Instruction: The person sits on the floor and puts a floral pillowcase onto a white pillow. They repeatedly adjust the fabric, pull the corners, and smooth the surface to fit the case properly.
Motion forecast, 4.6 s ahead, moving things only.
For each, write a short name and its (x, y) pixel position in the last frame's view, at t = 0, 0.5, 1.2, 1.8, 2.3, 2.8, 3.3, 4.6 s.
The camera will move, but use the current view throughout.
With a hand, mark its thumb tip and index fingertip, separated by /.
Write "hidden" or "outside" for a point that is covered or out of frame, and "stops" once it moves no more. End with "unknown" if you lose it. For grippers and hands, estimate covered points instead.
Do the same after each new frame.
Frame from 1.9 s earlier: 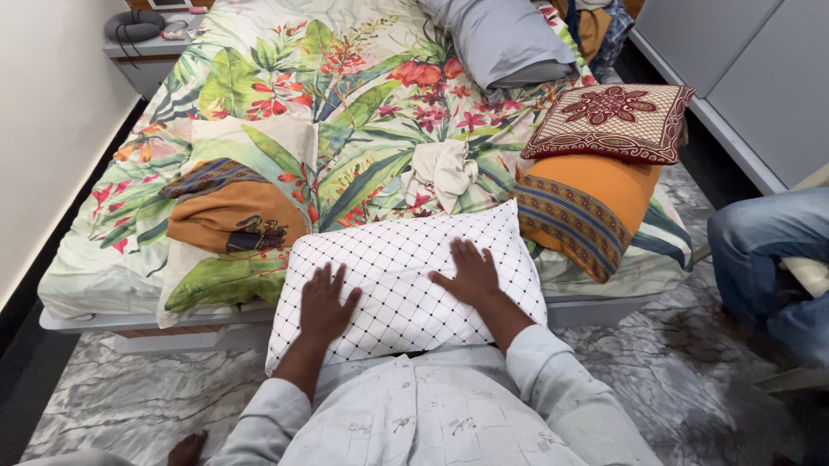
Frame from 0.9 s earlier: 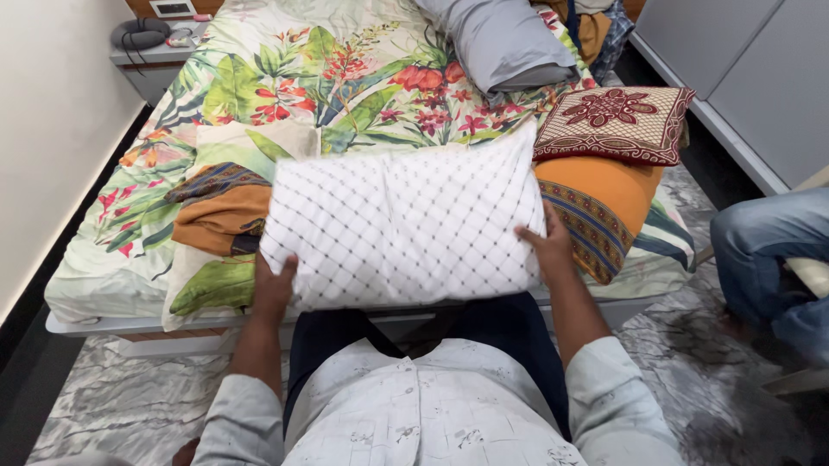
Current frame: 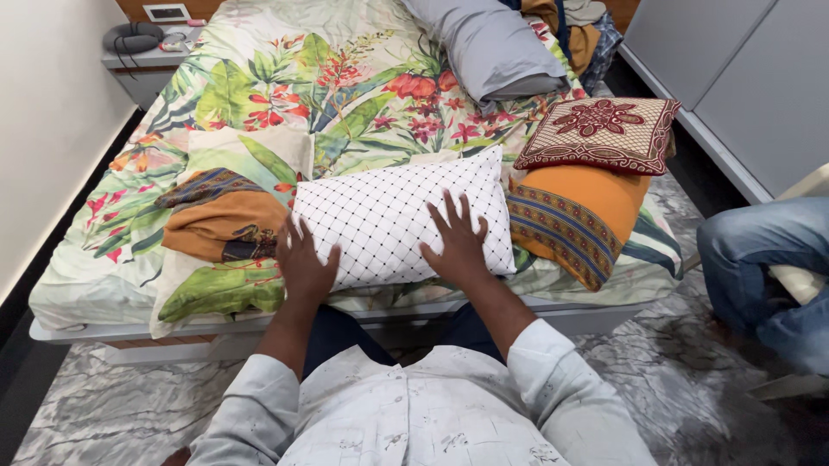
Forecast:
white pillow with black lattice pattern: (399, 223) (402, 223) (400, 226) (412, 296) stops
left hand: (338, 250)/(298, 221) (307, 281)/(310, 287) (296, 291)/(291, 290) (270, 324)/(264, 317) (384, 283)/(375, 259) unknown
right hand: (423, 249)/(430, 206) (503, 277)/(510, 268) (508, 263)/(504, 265) (544, 270)/(553, 268) (389, 294)/(391, 266) (472, 251)/(497, 236) (387, 277)/(392, 253) (477, 273)/(497, 248)

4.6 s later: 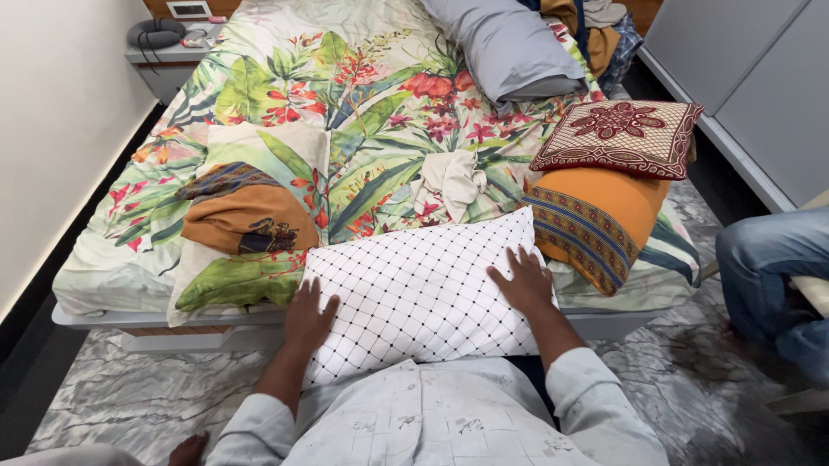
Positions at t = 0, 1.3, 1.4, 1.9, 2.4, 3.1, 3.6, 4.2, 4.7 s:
cream floral pillowcase: (449, 184) (449, 184) (449, 184) (449, 184) (449, 184) (449, 184) (449, 184) (446, 174) (433, 211)
left hand: (338, 299)/(315, 280) (341, 304)/(332, 284) (340, 304)/(331, 284) (342, 304)/(332, 283) (347, 305)/(338, 286) (350, 311)/(345, 290) (360, 292)/(354, 271) (354, 305)/(347, 284) (384, 269)/(383, 247)
right hand: (489, 272)/(510, 248) (509, 282)/(543, 266) (510, 283)/(544, 268) (509, 281)/(545, 267) (492, 282)/(491, 264) (442, 234)/(444, 229) (421, 230)/(424, 219) (413, 225)/(429, 210) (427, 282)/(427, 271)

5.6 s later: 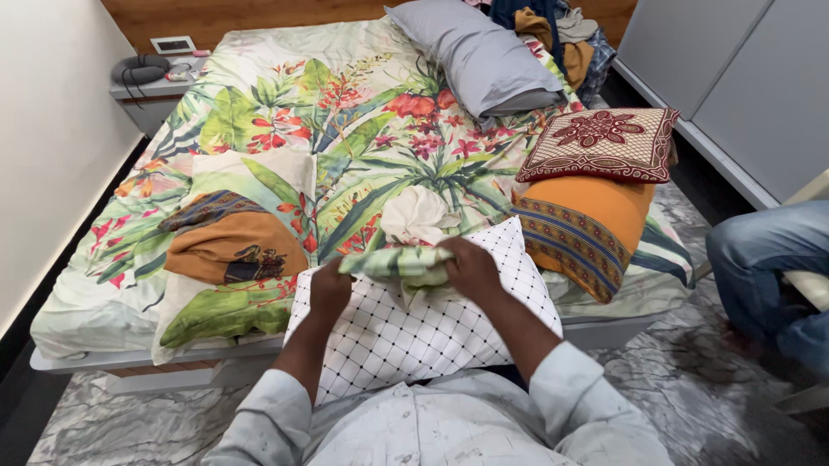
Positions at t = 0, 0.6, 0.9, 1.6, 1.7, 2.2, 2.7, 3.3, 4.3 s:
cream floral pillowcase: (409, 246) (391, 199) (411, 250) (413, 265) (413, 269) (412, 263) (411, 273) (426, 295) (412, 279)
left hand: (345, 271)/(348, 255) (303, 224)/(308, 206) (331, 273)/(334, 277) (330, 310)/(330, 293) (328, 308)/(334, 294) (336, 333)/(335, 318) (311, 344)/(334, 325) (333, 320)/(332, 324) (311, 305)/(298, 304)
right hand: (450, 261)/(440, 246) (454, 190)/(446, 171) (457, 252)/(455, 249) (457, 292)/(453, 263) (463, 274)/(459, 258) (479, 290)/(475, 297) (437, 291)/(434, 284) (561, 281)/(548, 273) (517, 280)/(516, 273)

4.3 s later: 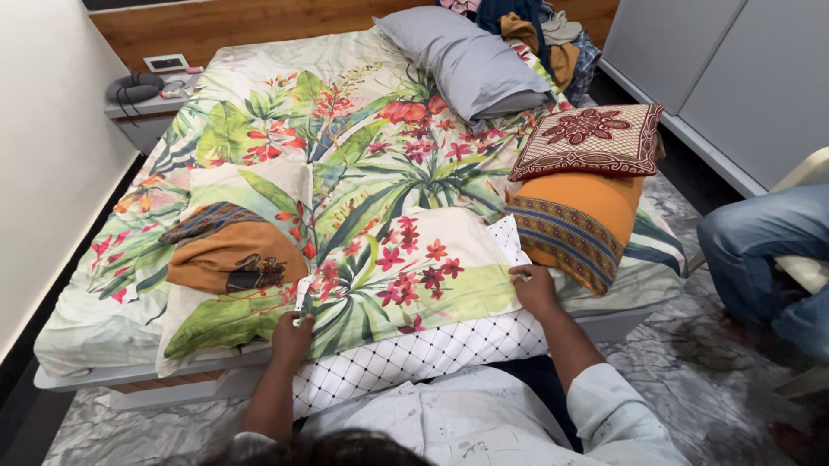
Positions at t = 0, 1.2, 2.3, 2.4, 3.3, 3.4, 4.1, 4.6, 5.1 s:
cream floral pillowcase: (409, 282) (410, 284) (405, 286) (403, 287) (407, 291) (410, 293) (418, 312) (417, 310) (427, 308)
left hand: (312, 312)/(299, 313) (342, 325)/(320, 301) (345, 312)/(315, 288) (355, 322)/(340, 299) (320, 317)/(305, 308) (321, 326)/(307, 312) (317, 321)/(319, 337) (310, 320)/(307, 326) (393, 307)/(381, 281)
right hand: (513, 279)/(512, 273) (487, 291)/(504, 266) (476, 273)/(499, 254) (479, 272)/(499, 255) (498, 273)/(510, 269) (502, 281)/(512, 277) (505, 266)/(513, 276) (524, 274)/(526, 287) (393, 308)/(395, 283)

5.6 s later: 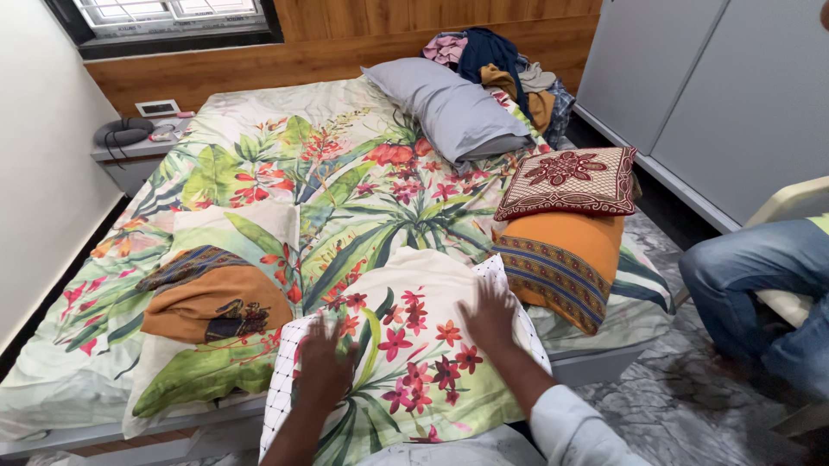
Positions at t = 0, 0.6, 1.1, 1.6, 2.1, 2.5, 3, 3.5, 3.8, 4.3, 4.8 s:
left hand: (357, 346)/(341, 319) (312, 357)/(277, 349) (304, 359)/(301, 375) (306, 368)/(304, 391) (322, 359)/(313, 373) (330, 346)/(317, 360) (290, 324)/(284, 333) (377, 334)/(363, 307) (317, 371)/(308, 352) (365, 361)/(349, 333) (316, 351)/(299, 346)
right hand: (458, 304)/(481, 277) (475, 308)/(502, 301) (501, 327)/(510, 318) (509, 319)/(518, 324) (506, 309)/(516, 315) (502, 309)/(515, 311) (512, 296)/(518, 302) (380, 354)/(382, 329) (453, 324)/(473, 298) (418, 345)/(425, 311) (485, 311)/(508, 302)

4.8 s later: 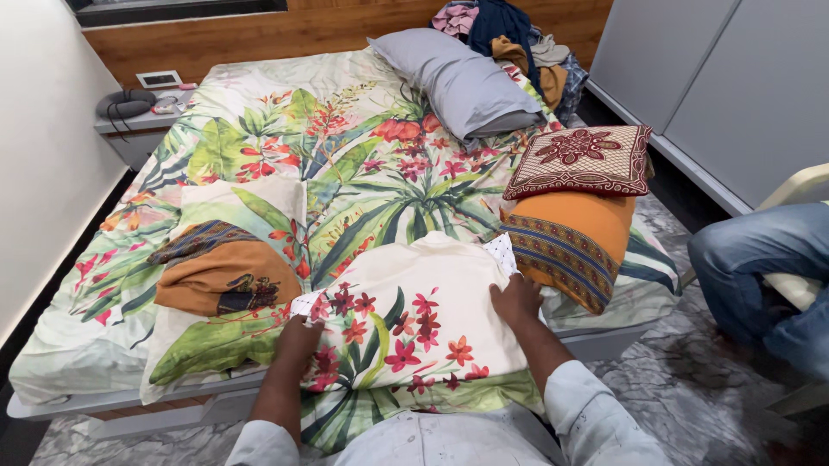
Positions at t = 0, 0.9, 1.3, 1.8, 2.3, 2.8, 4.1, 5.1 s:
left hand: (322, 324)/(305, 319) (312, 336)/(318, 349) (341, 322)/(350, 329) (310, 313)/(318, 315) (303, 311)/(291, 306) (377, 327)/(364, 302) (315, 321)/(314, 340) (336, 327)/(341, 338)
right hand: (491, 287)/(514, 279) (511, 304)/(526, 298) (504, 288)/(516, 295) (513, 279)/(521, 287) (519, 287)/(527, 294) (400, 357)/(398, 321) (505, 279)/(510, 283) (498, 292)/(507, 299)

